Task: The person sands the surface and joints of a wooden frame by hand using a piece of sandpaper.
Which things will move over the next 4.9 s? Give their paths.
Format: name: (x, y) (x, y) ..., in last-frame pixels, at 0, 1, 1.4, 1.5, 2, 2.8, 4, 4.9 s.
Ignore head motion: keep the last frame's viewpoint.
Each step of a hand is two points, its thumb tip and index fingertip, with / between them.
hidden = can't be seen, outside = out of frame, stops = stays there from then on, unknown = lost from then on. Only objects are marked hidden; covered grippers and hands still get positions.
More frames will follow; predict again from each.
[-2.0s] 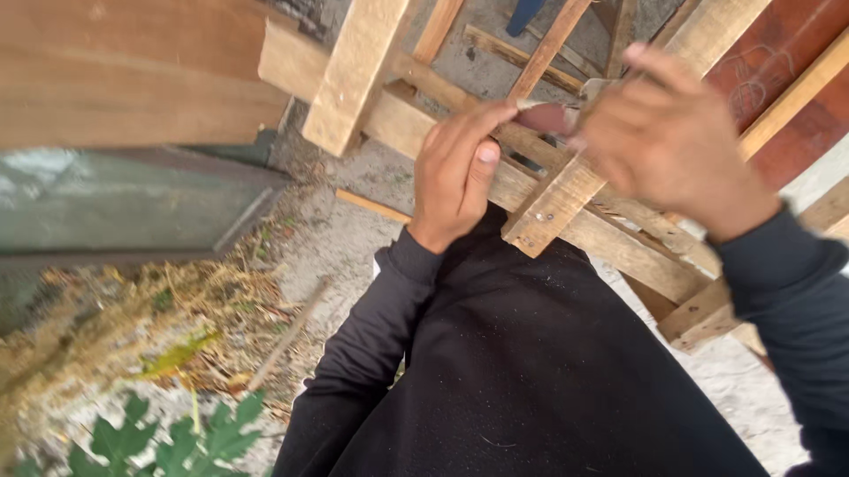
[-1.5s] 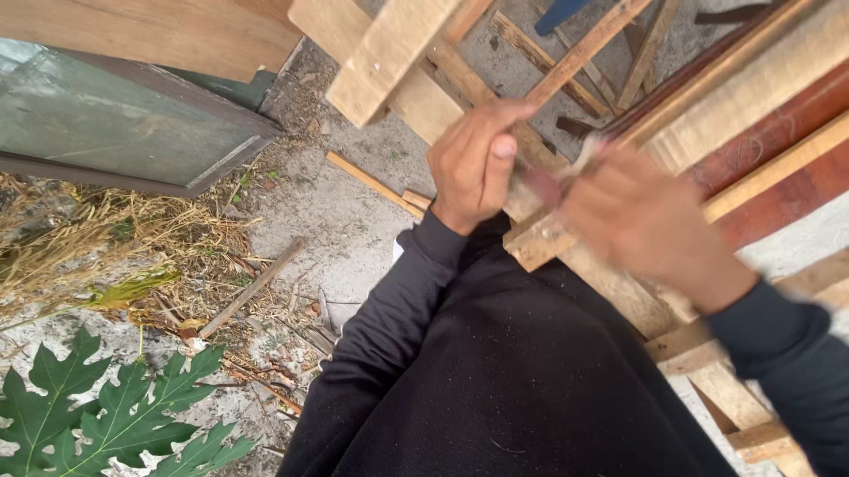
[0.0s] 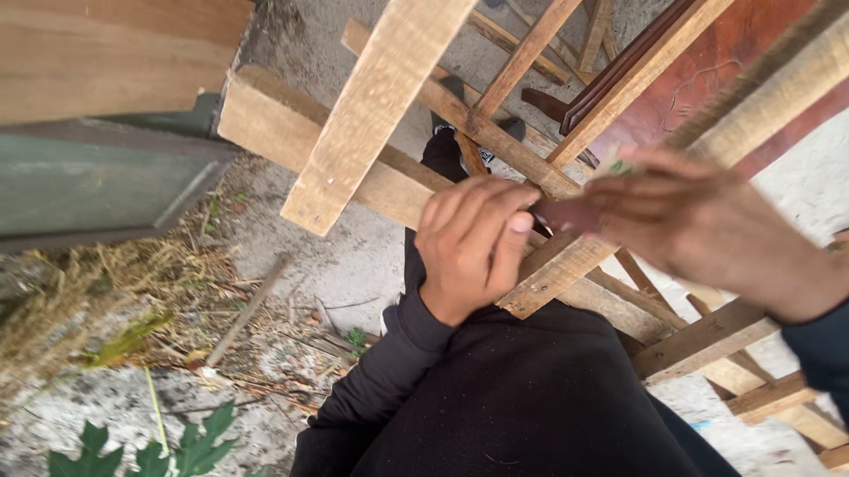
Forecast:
folded reddish-brown sandpaper: (584, 203) (674, 123) outside (705, 86) (621, 172) (560, 250) (594, 259) (629, 291)
left hand: (525, 217)/(531, 186) (616, 261)/(624, 173) (615, 265)/(621, 178) (619, 267)/(626, 181) (527, 208)/(539, 193) (524, 215)/(535, 206) (598, 273)/(624, 249) (598, 267)/(615, 255)
right hand: (603, 224)/(595, 219) (704, 139)/(672, 133) (741, 102)/(735, 86) (735, 125)/(733, 104) (628, 215)/(633, 207) (538, 294)/(547, 281) (575, 288)/(579, 283) (603, 303)/(590, 311)

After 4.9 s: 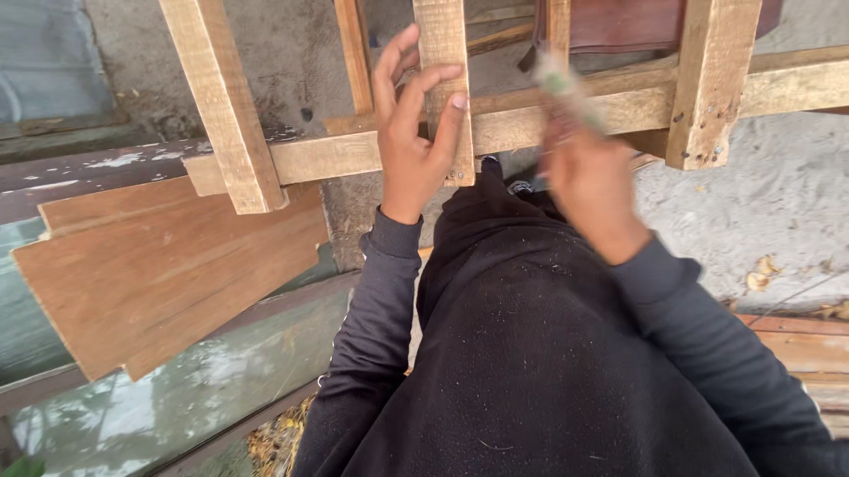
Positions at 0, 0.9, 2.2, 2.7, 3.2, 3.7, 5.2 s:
folded reddish-brown sandpaper: (564, 95) (643, 95) outside outside outside outside outside
left hand: (461, 94)/(456, 72) (454, 88)/(452, 69) (606, 66)/(590, 46) (617, 71)/(608, 57) (605, 59)/(602, 44) (661, 25)/(627, 5) outside
right hand: (551, 128)/(556, 147) (635, 161)/(629, 119) (701, 58)/(684, 53) (694, 39)/(695, 30) outside outside outside

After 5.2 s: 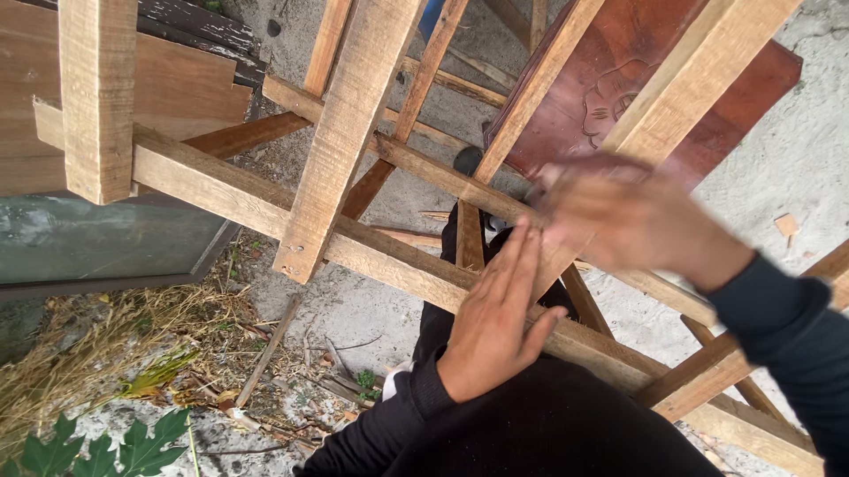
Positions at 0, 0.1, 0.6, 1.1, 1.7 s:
folded reddish-brown sandpaper: (584, 175) (635, 94) (701, 0) outside outside
left hand: (560, 312)/(527, 230) (566, 303)/(535, 223) (555, 285)/(543, 214) (569, 286)/(555, 208) (571, 267)/(589, 209)
right hand: (549, 216)/(561, 199) (591, 151)/(607, 142) (647, 87)/(656, 70) (671, 43)/(683, 43) (740, 28)/outside

